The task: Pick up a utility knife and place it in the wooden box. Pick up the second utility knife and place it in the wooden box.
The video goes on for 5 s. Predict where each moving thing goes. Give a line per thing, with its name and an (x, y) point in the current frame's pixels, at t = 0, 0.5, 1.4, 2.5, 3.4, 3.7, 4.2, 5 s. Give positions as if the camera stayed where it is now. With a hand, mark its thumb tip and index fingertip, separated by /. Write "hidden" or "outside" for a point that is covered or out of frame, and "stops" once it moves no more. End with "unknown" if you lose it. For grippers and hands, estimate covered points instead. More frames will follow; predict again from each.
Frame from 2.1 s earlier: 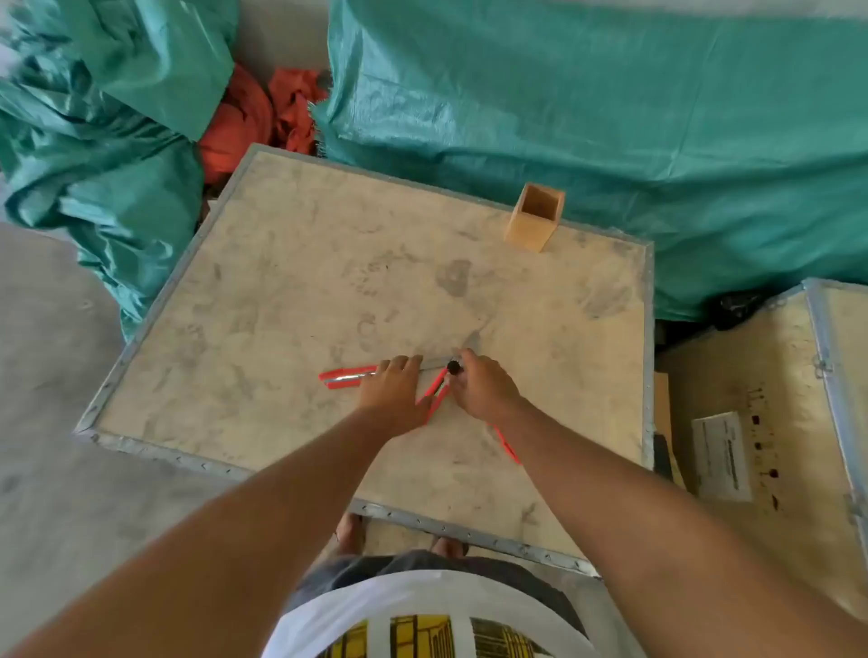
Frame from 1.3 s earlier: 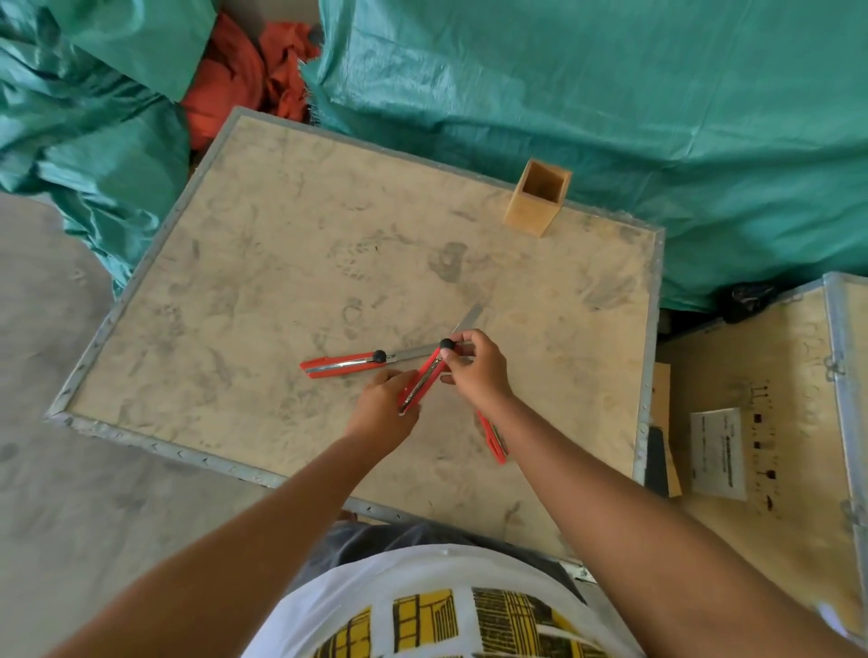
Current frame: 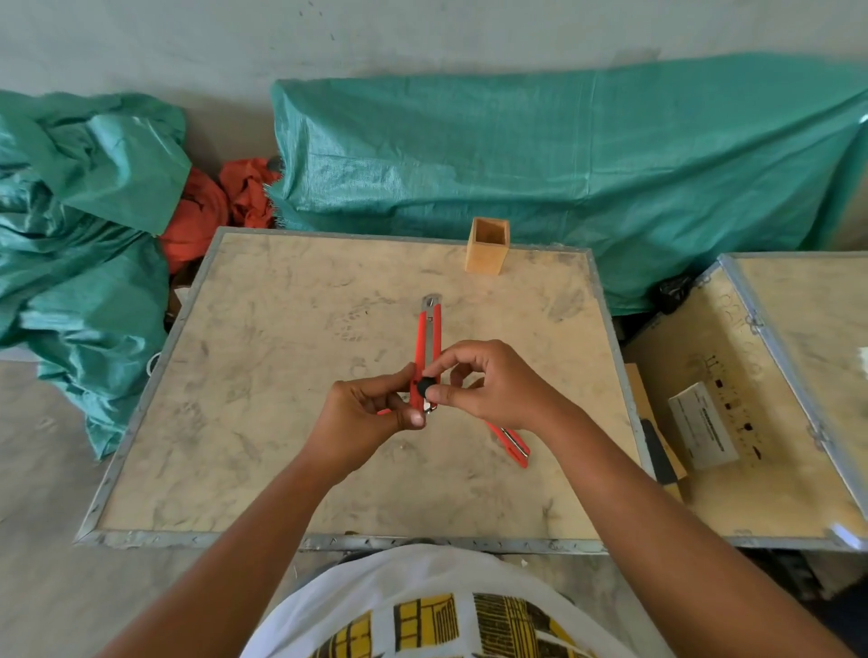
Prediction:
red utility knife: (427, 355) (446, 355) (497, 275) (495, 233) stops
red utility knife: (387, 410) (387, 410) (387, 410) (387, 410) (387, 410) (373, 411) (377, 406) (432, 370)
left hand: (416, 421)/(412, 373) (436, 424)/(434, 373) (485, 327)/(495, 280) (487, 247)/(486, 225) (386, 352)/(378, 335) (356, 425)/(357, 398) (351, 428)/(363, 414) (417, 418)/(417, 377)
right hand: (429, 392)/(424, 376) (442, 398)/(445, 378) (503, 285)/(495, 265) (511, 227)/(505, 213) (418, 354)/(414, 342) (396, 414)/(394, 398) (390, 393)/(390, 385) (441, 352)/(434, 340)

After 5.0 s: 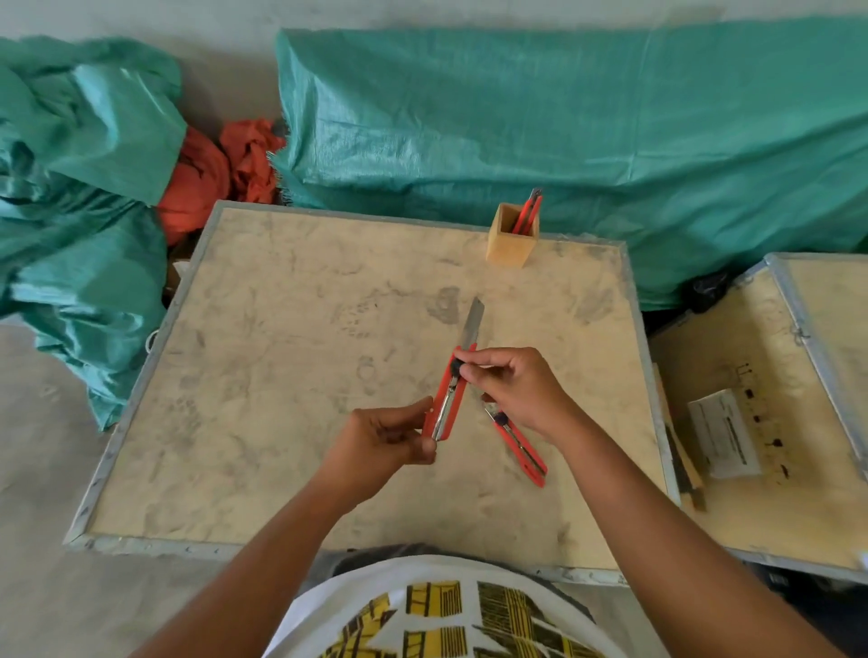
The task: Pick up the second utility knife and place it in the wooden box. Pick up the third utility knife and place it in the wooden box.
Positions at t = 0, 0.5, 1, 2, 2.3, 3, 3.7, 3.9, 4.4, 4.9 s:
red utility knife: (450, 391) (507, 371) (492, 370) (523, 292) (549, 212) (514, 207) stops
left hand: (433, 448)/(434, 400) (503, 443)/(501, 396) (489, 451)/(488, 400) (506, 353)/(509, 310) (536, 258)/(535, 222) (509, 237)/(502, 219) (528, 250)/(509, 225) (519, 309)/(496, 285) (528, 463)/(506, 441) (528, 476)/(524, 452)
right hand: (462, 370)/(454, 355) (510, 409)/(498, 390) (496, 413)/(487, 393) (532, 296)/(525, 274) (557, 220)/(552, 197) (527, 214)/(516, 199) (544, 247)/(538, 232) (539, 302)/(530, 288) (522, 422)/(499, 410) (517, 423)/(509, 413)

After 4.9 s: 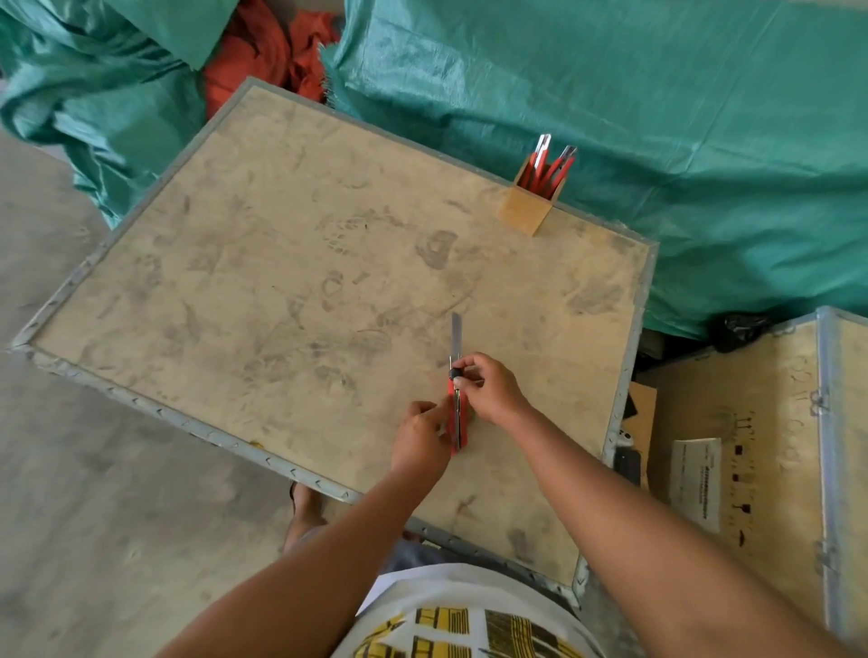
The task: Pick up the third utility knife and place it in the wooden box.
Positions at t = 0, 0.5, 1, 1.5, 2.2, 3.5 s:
red utility knife: (457, 404) (441, 372) (392, 313) (399, 292) (438, 298) (570, 144)
left hand: (448, 439)/(455, 415) (426, 410)/(434, 373) (355, 350)/(373, 315) (345, 329)/(373, 294) (389, 339)/(418, 303) (548, 165)/(559, 136)
right hand: (458, 384)/(455, 372) (455, 343)/(454, 329) (382, 328)/(378, 308) (366, 318)/(364, 297) (410, 334)/(408, 303) (574, 151)/(573, 132)

